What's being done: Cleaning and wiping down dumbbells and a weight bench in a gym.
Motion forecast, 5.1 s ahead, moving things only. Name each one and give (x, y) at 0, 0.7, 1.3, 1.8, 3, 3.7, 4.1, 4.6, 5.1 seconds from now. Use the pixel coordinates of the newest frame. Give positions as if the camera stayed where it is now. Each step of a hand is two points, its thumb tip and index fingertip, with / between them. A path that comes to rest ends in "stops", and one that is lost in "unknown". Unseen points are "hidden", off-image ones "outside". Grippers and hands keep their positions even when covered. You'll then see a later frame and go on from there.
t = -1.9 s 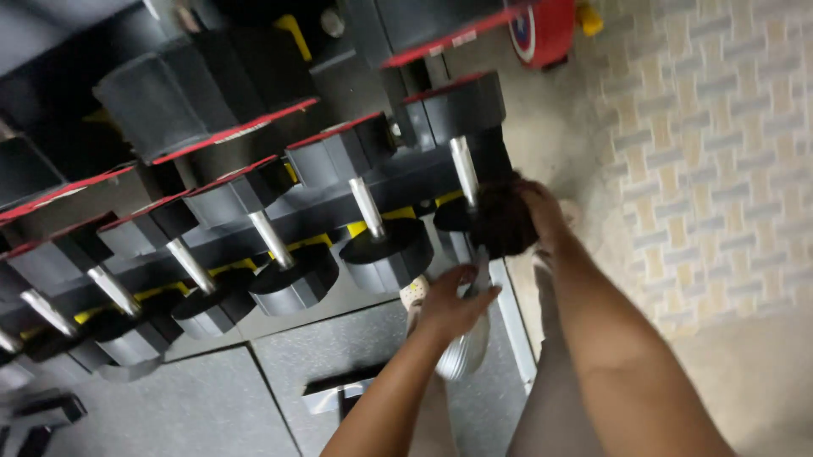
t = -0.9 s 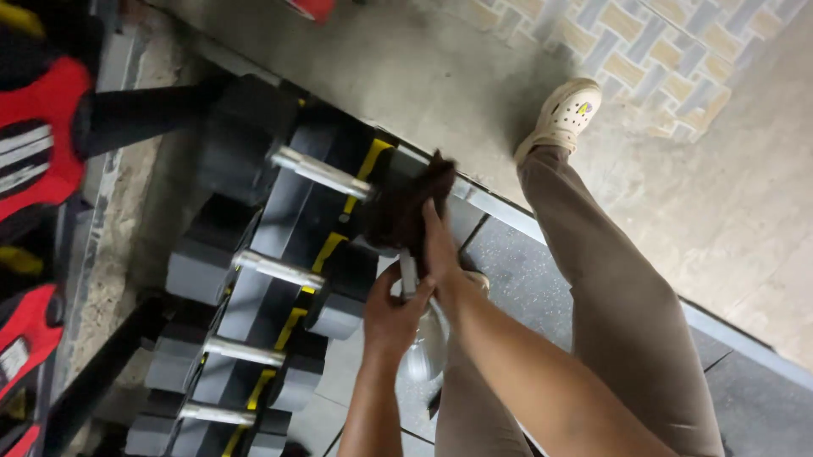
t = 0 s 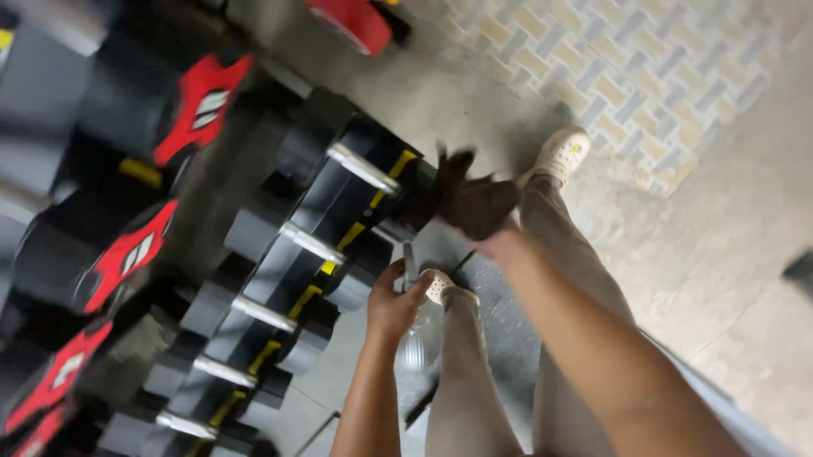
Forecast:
clear ribbed spray bottle: (415, 325) (393, 362) (375, 313) (353, 296) (358, 403) (398, 351) (389, 384) (403, 378) (375, 360)
dark brown cleaning cloth: (467, 198) (380, 203) (280, 160) (288, 142) (331, 277) (344, 263) (339, 271) (352, 265) (353, 267)
left hand: (427, 274)/(407, 261) (395, 317)/(377, 302) (362, 268)/(348, 262) (328, 252)/(325, 251) (335, 364)/(336, 351) (370, 316)/(375, 318) (357, 350)/(358, 349) (369, 337)/(366, 338) (363, 311)/(358, 305)
right hand: (427, 221)/(441, 202) (392, 248)/(395, 237) (317, 189)/(296, 184) (273, 152)/(273, 136) (346, 316)/(347, 306) (380, 279)/(362, 284) (358, 309)/(355, 301) (388, 283)/(376, 287) (353, 277)/(355, 246)

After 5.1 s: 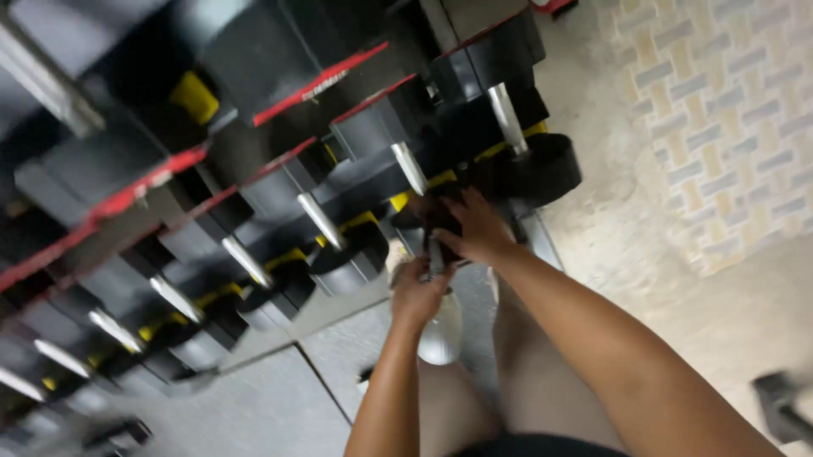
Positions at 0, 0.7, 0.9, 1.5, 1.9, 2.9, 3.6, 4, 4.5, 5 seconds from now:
clear ribbed spray bottle: (438, 320) (381, 305) (388, 301) (411, 297) (405, 298) (365, 293) (388, 238) (396, 247) (391, 255) (394, 271)
dark brown cleaning cloth: (442, 218) (445, 223) (456, 238) (446, 228) (463, 251) (385, 176) (412, 148) (441, 150) (342, 153) (340, 117)
left hand: (452, 268)/(435, 259) (413, 268)/(405, 257) (422, 262)/(417, 250) (444, 268)/(434, 255) (433, 266)/(422, 248) (381, 248)/(373, 235) (387, 182)/(375, 177) (388, 190)/(376, 189) (372, 206)/(366, 204) (372, 215)/(366, 215)
right hand: (440, 229)/(452, 200) (447, 211)/(445, 199) (458, 239)/(485, 222) (453, 230)/(462, 224) (436, 218)/(446, 207) (379, 162)/(401, 147) (401, 150)/(400, 143) (440, 96)/(438, 97) (343, 166)/(337, 152) (373, 152)/(362, 148)

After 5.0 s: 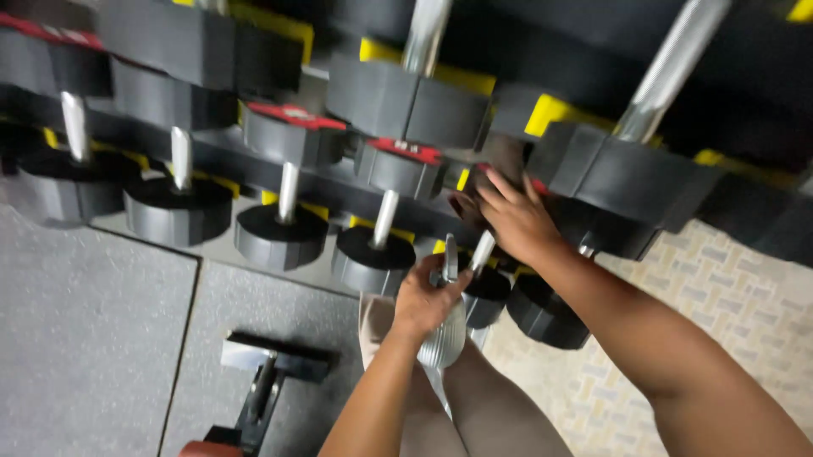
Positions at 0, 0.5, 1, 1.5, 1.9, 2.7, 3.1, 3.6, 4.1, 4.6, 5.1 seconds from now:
clear ribbed spray bottle: (443, 322) (480, 292) (445, 298) (464, 301) (495, 291) (444, 315) (405, 330) (331, 304) (306, 281) (347, 255) (342, 264)
dark brown cleaning cloth: (493, 175) (562, 230) (466, 202) (482, 189) (524, 241) (520, 199) (462, 195) (366, 164) (355, 169) hidden hidden
left hand: (470, 273)/(447, 258) (513, 251)/(483, 233) (469, 258)/(446, 237) (487, 259)/(465, 239) (526, 250)/(502, 232) (466, 270)/(444, 253) (419, 279)/(398, 261) (351, 260)/(338, 240) (337, 241)/(330, 222) (377, 212)/(369, 197) (373, 223)/(364, 218)
right hand: (493, 221)/(485, 208) (558, 242)/(583, 219) (465, 210)/(456, 196) (502, 226)/(491, 202) (529, 207)/(534, 186) (527, 172)/(535, 155) (475, 181)/(484, 168) (372, 198)/(356, 157) (374, 178)/(371, 157) (438, 175)/(443, 166) (429, 178)/(437, 165)

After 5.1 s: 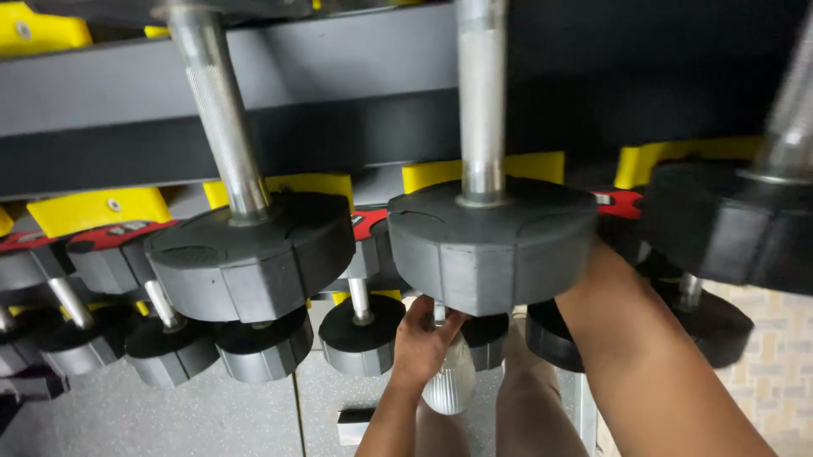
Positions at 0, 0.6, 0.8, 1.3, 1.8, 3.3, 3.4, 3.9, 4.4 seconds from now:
clear ribbed spray bottle: (447, 368) (422, 387) (413, 409) (457, 443) outside outside outside outside outside
dark brown cleaning cloth: hidden (455, 270) (398, 274) (424, 266) (483, 264) (434, 350) (434, 333) (435, 324) (509, 355)
left hand: (463, 314)/(449, 307) (434, 335)/(417, 306) (416, 356)/(397, 327) (448, 398)/(419, 377) (520, 434)/(485, 406) outside/(440, 441) outside/(436, 442) outside/(439, 447) outside/(458, 441)
right hand: (491, 227)/(494, 210) (467, 271)/(473, 252) (422, 300)/(414, 259) (415, 255)/(417, 220) (512, 265)/(480, 267) (457, 377)/(430, 356) (447, 373)/(424, 349) (447, 356)/(427, 337) (519, 361)/(495, 336)

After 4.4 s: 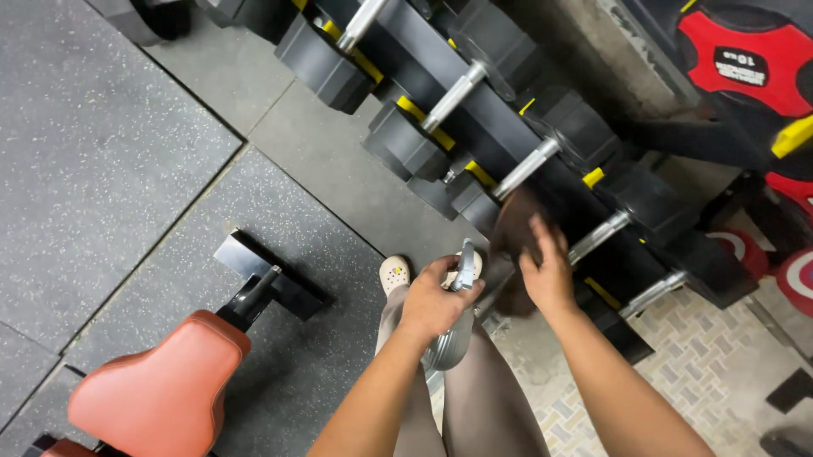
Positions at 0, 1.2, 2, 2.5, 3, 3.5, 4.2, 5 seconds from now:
clear ribbed spray bottle: (452, 325) (466, 290) (429, 292) (452, 304) (470, 313) (449, 263) (447, 228) (431, 217)
dark brown cleaning cloth: (518, 244) (600, 182) (468, 184) (478, 210) (560, 235) (467, 221) (446, 264) (462, 218)
left hand: (480, 284)/(456, 257) (488, 252)/(465, 237) (446, 254)/(420, 236) (472, 266)/(446, 246) (505, 273)/(478, 249) (499, 240)/(474, 217) (491, 242)/(484, 215) (469, 226)/(471, 210)
right hand: (518, 255)/(525, 220) (607, 200)/(620, 202) (437, 201)/(449, 184) (503, 250)/(475, 234) (543, 254)/(549, 241) (481, 221)/(483, 217) (449, 268)/(449, 265) (472, 231)/(474, 236)

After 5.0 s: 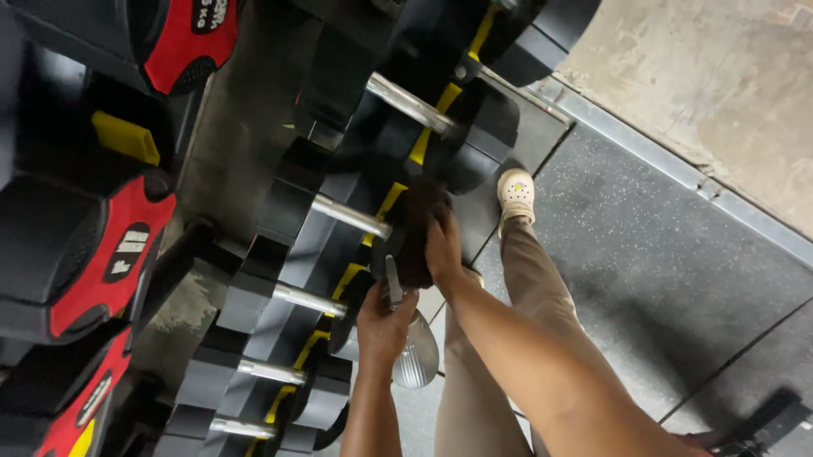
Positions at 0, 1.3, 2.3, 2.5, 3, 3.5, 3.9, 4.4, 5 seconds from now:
clear ribbed spray bottle: (410, 340) (359, 342) (362, 312) (375, 325) (397, 326) (396, 317) (411, 307) (446, 268) (446, 267)
dark brown cleaning cloth: (419, 231) (303, 191) (276, 214) (279, 224) (319, 230) (352, 219) (347, 211) (326, 216) (355, 224)
left hand: (413, 291)/(399, 274) (328, 293)/(323, 277) (311, 283)/(311, 281) (324, 297)/(321, 292) (353, 291)/(341, 280) (361, 276)/(349, 262) (374, 269)/(358, 264) (387, 251)/(386, 252) (395, 261)/(391, 262)
right hand: (430, 219)/(438, 205) (299, 181)/(298, 162) (296, 247)/(294, 240) (300, 240)/(298, 237) (337, 222)/(310, 206) (377, 225)/(358, 208) (369, 228)/(349, 211) (365, 225)/(328, 209) (377, 218)/(359, 217)

